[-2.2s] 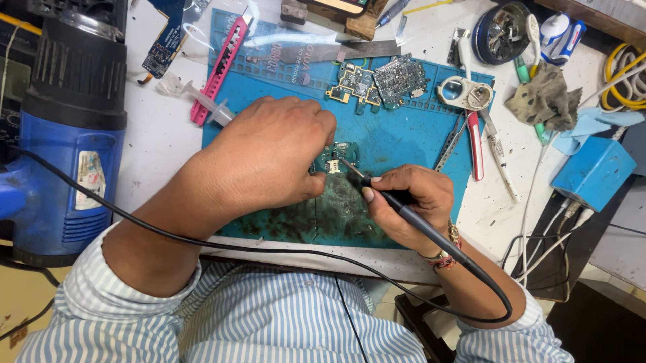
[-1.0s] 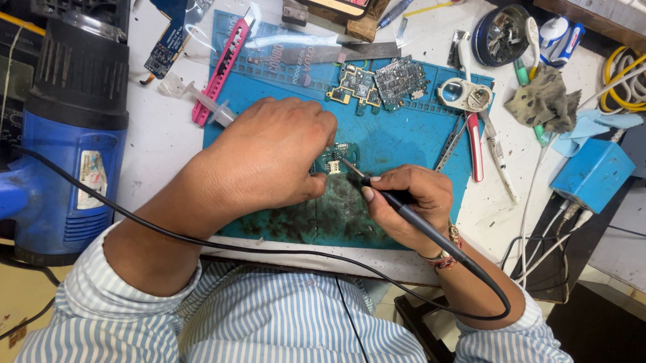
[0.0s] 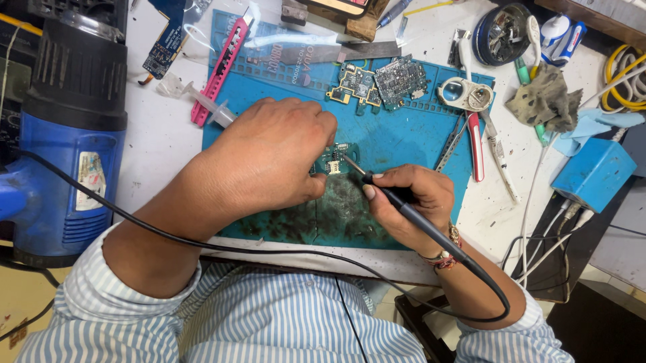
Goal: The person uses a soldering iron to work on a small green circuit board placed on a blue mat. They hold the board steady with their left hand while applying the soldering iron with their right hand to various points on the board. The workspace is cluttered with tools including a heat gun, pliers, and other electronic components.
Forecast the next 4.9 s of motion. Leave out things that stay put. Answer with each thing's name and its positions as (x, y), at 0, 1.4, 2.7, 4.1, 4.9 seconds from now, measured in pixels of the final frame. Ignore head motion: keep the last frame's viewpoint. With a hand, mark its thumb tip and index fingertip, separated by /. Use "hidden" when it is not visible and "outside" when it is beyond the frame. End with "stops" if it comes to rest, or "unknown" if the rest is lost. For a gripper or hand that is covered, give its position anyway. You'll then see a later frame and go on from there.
black soldering iron: (406, 209) (404, 208) (402, 210) (403, 208) (439, 193)
right hand: (369, 188)/(379, 180) (367, 186)/(376, 178) (366, 188)/(375, 180) (368, 186)/(378, 179) (415, 168)/(421, 146)

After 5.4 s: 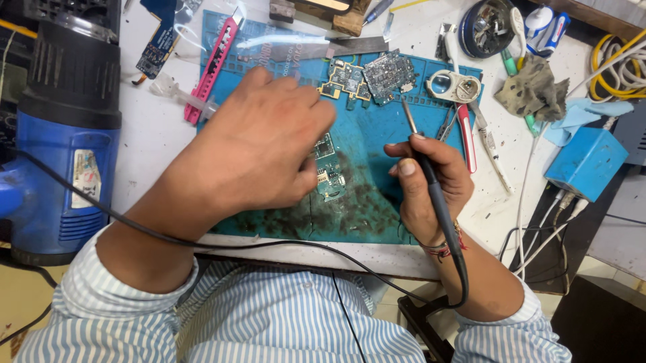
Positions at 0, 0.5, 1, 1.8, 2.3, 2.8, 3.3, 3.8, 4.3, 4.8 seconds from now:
black soldering iron: (434, 188) (435, 187) (438, 191) (436, 194) (429, 199) (404, 202) (400, 202) (395, 202) stops
small green circuit board: (326, 164) (332, 162) (329, 149) (334, 139) (338, 135) (327, 138) stops
left hand: (303, 156)/(309, 130) (332, 165)/(318, 130) (312, 164)/(317, 152) (309, 169)/(314, 155) (308, 154)/(315, 140) (299, 167)/(300, 128) (310, 166)/(303, 131) (308, 167)/(303, 131) stops
right hand: (409, 163)/(419, 140) (410, 162)/(417, 139) (423, 170)/(414, 144) (417, 172)/(426, 153) (403, 175)/(407, 169) (373, 182)/(381, 176) (368, 185)/(377, 178) (362, 185)/(371, 177) stops

